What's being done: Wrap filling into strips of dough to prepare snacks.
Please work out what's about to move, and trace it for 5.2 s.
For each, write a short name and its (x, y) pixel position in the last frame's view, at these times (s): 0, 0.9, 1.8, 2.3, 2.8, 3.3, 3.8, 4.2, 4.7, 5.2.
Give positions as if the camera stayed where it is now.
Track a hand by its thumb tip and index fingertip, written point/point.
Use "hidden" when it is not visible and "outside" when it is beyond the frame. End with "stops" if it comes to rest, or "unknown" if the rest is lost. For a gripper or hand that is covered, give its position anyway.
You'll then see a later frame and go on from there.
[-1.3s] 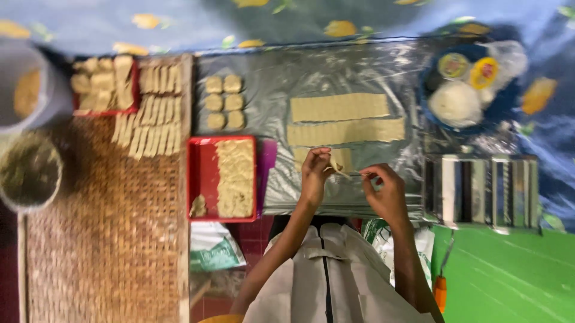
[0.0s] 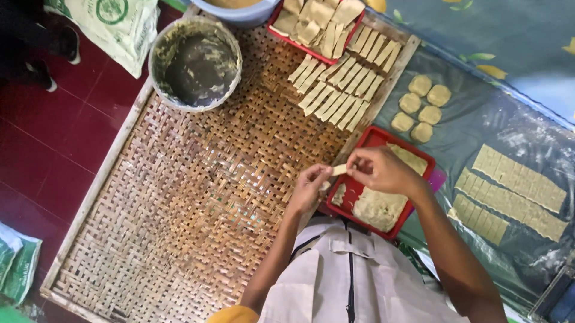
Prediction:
pale dough strip: (340, 170) (335, 134) (329, 135) (330, 136) (327, 138) (327, 135) (333, 141) stops
pale dough strip: (324, 186) hidden (322, 155) (324, 160) (319, 163) (309, 159) (333, 135) (344, 142) (363, 176) (353, 167)
left hand: (330, 170)/(333, 173) (328, 136)/(332, 140) (324, 142)/(326, 144) (325, 143)/(328, 147) (321, 148)/(323, 149) (307, 142)/(315, 139) (320, 124)/(323, 112) (332, 138)/(335, 125) (354, 167)/(346, 151) (347, 172)/(340, 158)
right hand: (353, 175)/(352, 170) (343, 129)/(335, 123) (339, 128)/(334, 125) (338, 128)/(335, 125) (336, 127)/(336, 124) (338, 123)/(336, 117) (333, 152)/(327, 139) (341, 161)/(342, 148) (375, 180)/(375, 172) (367, 171)/(366, 163)

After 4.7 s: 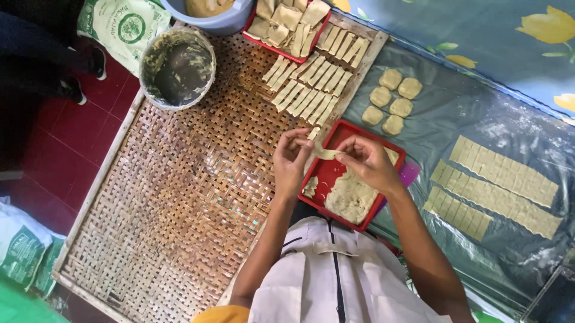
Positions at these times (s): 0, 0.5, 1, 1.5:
pale dough strip: (325, 153) (317, 145) (292, 131) (302, 136)
left hand: (313, 143)/(307, 129) (313, 151)/(306, 138) (273, 136)/(275, 128) (297, 141)/(302, 140)
right hand: (338, 158)/(338, 151) (328, 149)/(327, 141) (298, 137)/(296, 130) (305, 136)/(303, 131)

